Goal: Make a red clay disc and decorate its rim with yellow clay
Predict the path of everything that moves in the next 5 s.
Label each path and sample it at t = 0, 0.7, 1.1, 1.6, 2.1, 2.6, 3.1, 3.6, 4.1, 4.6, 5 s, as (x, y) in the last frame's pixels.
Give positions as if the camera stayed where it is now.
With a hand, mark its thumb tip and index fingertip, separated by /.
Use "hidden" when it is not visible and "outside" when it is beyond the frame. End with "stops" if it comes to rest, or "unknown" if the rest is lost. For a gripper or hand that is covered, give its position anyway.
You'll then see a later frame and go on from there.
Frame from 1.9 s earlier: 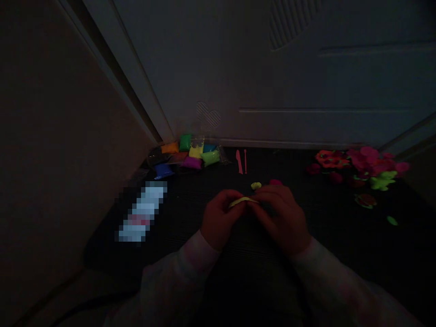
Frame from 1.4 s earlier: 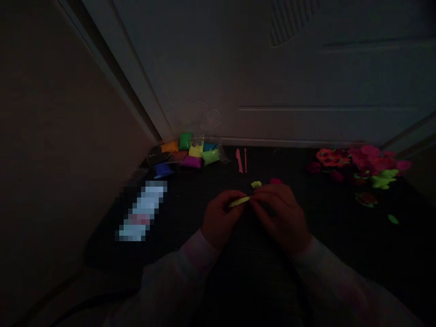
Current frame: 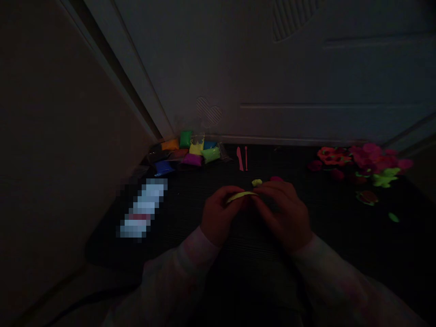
red clay disc with yellow rim: (243, 201) (243, 203) (239, 207) (236, 203) (237, 204) (237, 200) (236, 200) (236, 201) stops
left hand: (245, 199)/(243, 192) (245, 198)/(243, 192) (240, 199)/(238, 185) (225, 198)/(222, 192) (232, 203)/(234, 192) (243, 214)/(251, 208) (243, 213)/(248, 200) (241, 217)/(248, 203) (241, 230)/(247, 210) (232, 227)/(233, 204) (228, 198)/(223, 190)
right hand: (257, 200)/(255, 193) (259, 199)/(255, 193) (260, 193)/(257, 184) (251, 197)/(250, 196) (250, 198)/(249, 199) (250, 198)/(249, 200) (251, 198)/(250, 198) (253, 196)/(251, 197) (253, 197)/(251, 197) (254, 196)/(251, 196) (259, 189)/(255, 188)

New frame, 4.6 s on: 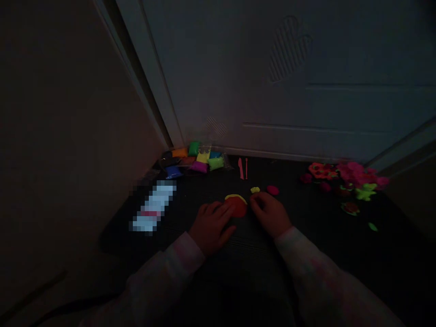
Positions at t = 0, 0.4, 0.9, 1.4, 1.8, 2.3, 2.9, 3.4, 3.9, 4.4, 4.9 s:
yellow clay lump: (255, 190) (255, 190) (253, 189) (258, 187) (245, 195) (234, 223) (236, 226) (240, 212) (246, 214) (264, 191) (246, 204)
left hand: (232, 226)/(234, 207) (230, 201)/(225, 195) (231, 198)/(231, 194) (231, 186)/(231, 175) (241, 204)/(241, 188) (239, 229)/(234, 221) (242, 236)/(238, 226) (245, 218)/(243, 212) (245, 215)/(241, 213) (244, 206)/(244, 203) (240, 204)/(244, 201)
right hand: (252, 200)/(250, 201) (257, 194)/(254, 193) (255, 195)/(253, 186) (259, 191)/(259, 185) (247, 202)/(245, 194) (234, 230)/(234, 223) (239, 229)/(235, 230) (244, 212)/(244, 211) (240, 217)/(243, 213) (260, 194)/(257, 189) (246, 206)/(247, 202)

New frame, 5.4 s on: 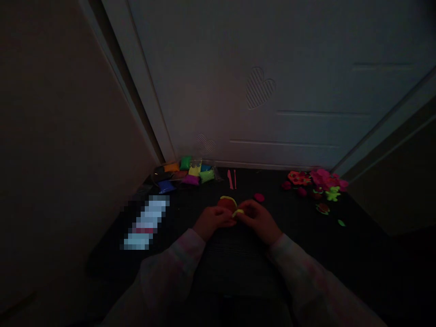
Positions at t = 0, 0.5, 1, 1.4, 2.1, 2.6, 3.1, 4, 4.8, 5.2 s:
yellow clay lump: (238, 213) (239, 207) (231, 213) (233, 214) (248, 207) (247, 205) hidden hidden hidden hidden
small yellow clay bit: (226, 214) (224, 216) hidden hidden hidden hidden hidden (208, 206) (207, 207) hidden
left hand: (234, 214)/(233, 215) (228, 204)/(231, 213) (225, 202)/(230, 211) (232, 209)/(235, 208) (226, 203)/(222, 223) (220, 213)/(223, 212) (229, 217)/(230, 213) (221, 207)/(217, 200) (224, 205)/(224, 203) (223, 205)/(224, 202)
right hand: (237, 214)/(240, 209) (240, 209)/(242, 205) (232, 217)/(235, 211) (231, 217)/(233, 213) (246, 207)/(248, 206) (249, 207)/(248, 204) (239, 205)/(238, 205) (232, 202)/(235, 199) (229, 203)/(229, 206) (230, 203)/(228, 206)

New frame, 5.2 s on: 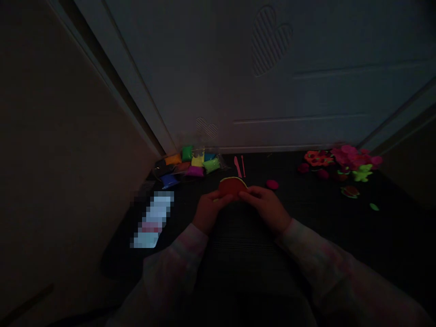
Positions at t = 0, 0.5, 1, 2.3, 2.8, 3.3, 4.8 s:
red clay disc with yellow rim: (233, 187) (235, 186) (234, 190) (234, 198) (234, 200) (233, 200) (235, 204)
right hand: (239, 195)/(238, 197) (239, 196)/(240, 201) (238, 195)/(237, 197) (246, 199)/(244, 194) (247, 199)/(244, 195) (247, 199)/(243, 195) (247, 204)/(243, 198)

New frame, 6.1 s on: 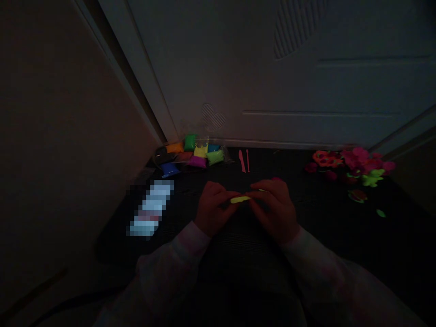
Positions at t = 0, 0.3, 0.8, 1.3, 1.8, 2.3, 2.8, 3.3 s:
left hand: (238, 201)/(240, 195) (239, 202)/(240, 196) (239, 202)/(241, 197) (241, 202)/(243, 197) (242, 202)/(242, 201) (242, 204)/(240, 206) (243, 207)/(238, 213) (240, 199)/(235, 206)

